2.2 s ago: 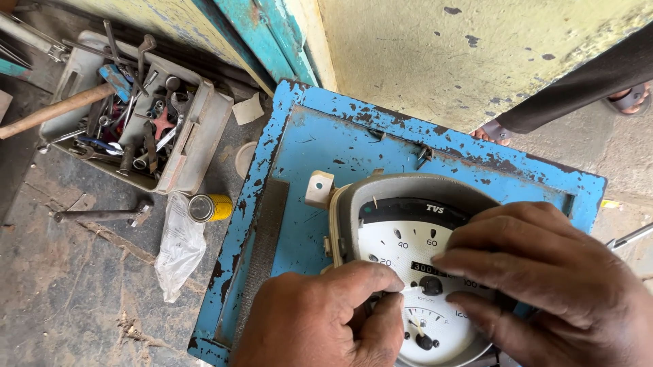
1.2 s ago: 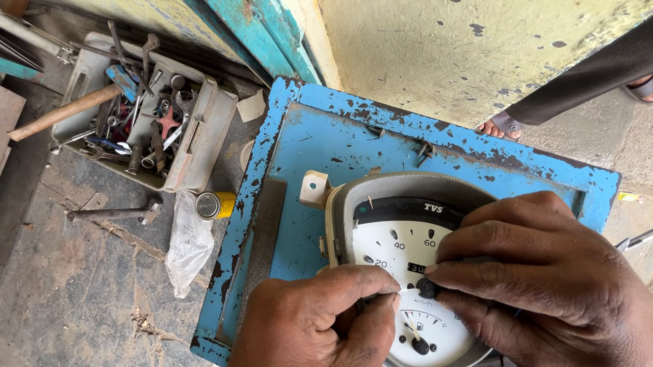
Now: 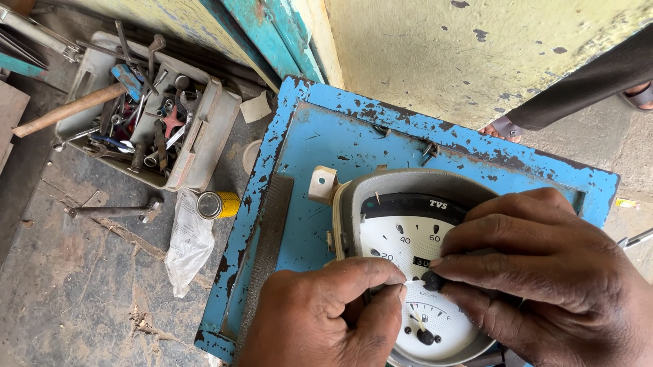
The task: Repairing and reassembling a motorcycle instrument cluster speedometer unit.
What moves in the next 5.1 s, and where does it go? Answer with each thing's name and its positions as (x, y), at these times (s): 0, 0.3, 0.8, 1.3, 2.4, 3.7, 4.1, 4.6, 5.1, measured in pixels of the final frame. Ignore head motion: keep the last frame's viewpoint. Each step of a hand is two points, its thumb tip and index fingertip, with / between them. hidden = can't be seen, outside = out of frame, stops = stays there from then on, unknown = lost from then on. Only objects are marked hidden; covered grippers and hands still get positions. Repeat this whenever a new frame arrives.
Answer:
white speedometer needle with black hub: (416, 283) (415, 282) (417, 283) (416, 284) (418, 282) (416, 288) (414, 289) (416, 292) (411, 308)
left hand: (396, 293)/(400, 286) (398, 293)/(402, 286) (398, 295)/(402, 291) (399, 295)/(403, 289) (403, 290)/(407, 284) (404, 302)/(405, 283) (339, 284)/(343, 250) (319, 278)/(322, 237) (351, 355)/(370, 325)
right hand: (445, 307)/(443, 275) (447, 305)/(443, 272) (448, 303)/(443, 271) (448, 304)/(443, 273) (448, 305)/(426, 275) (429, 308)/(430, 278) (430, 308)/(428, 280) (430, 312)/(432, 284) (428, 318)/(423, 296)

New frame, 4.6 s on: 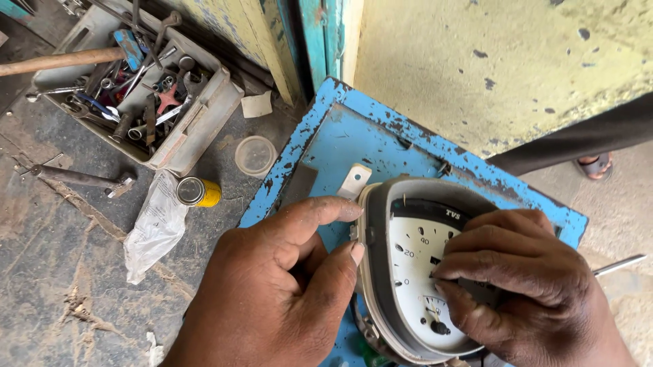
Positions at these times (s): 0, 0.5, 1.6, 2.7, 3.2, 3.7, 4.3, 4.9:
white speedometer needle with black hub: (430, 282) (425, 296) (419, 297) (414, 295) (416, 293) (420, 285) stops
left hand: (351, 257)/(353, 223) (372, 331)/(390, 305) (396, 306)/(391, 294) (393, 318)/(389, 307) (392, 303)/(395, 297) (394, 298)/(400, 284) (389, 295)/(393, 288) (390, 292)/(394, 285)

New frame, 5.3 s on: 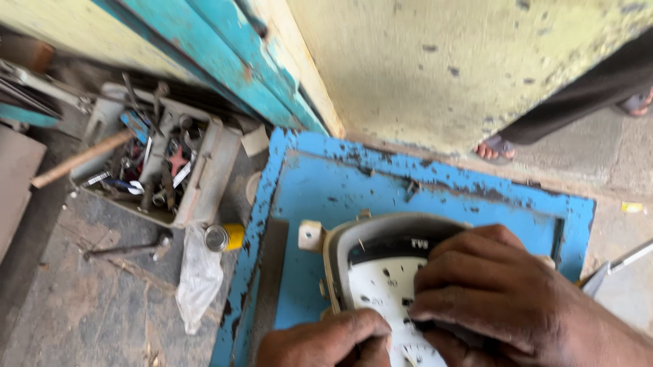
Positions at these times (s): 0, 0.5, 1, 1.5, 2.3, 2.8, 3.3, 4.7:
white speedometer needle with black hub: (402, 329) (408, 337) (414, 345) (411, 343) (412, 341) (411, 339) (405, 341) (408, 334)
left hand: (381, 343)/(384, 335) (372, 328)/(374, 322) (394, 360)/(396, 356) (395, 350)/(395, 343) (394, 350)/(396, 341) (394, 353)/(396, 342) (390, 352)/(391, 340) (387, 345)/(387, 332)
right hand: (424, 338)/(418, 311) outside/(434, 336) (432, 354)/(427, 326) (431, 354)/(427, 326) (429, 359)/(423, 327) (429, 359)/(423, 327) (424, 360)/(418, 328) (430, 354)/(417, 328)

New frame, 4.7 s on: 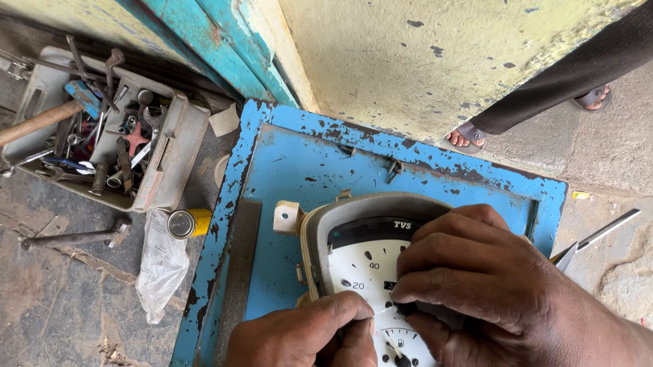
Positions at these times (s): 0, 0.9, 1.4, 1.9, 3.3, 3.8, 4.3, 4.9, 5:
white speedometer needle with black hub: (387, 311) (406, 262) (408, 259) (406, 260) (409, 229) (414, 232) (425, 245) (407, 252) (408, 250)
left hand: (364, 323)/(364, 310) (390, 306)/(397, 306) unknown
right hand: (409, 330)/(398, 303) (424, 275)/(425, 244) (426, 285)/(428, 244) (435, 301)/(437, 265) unknown

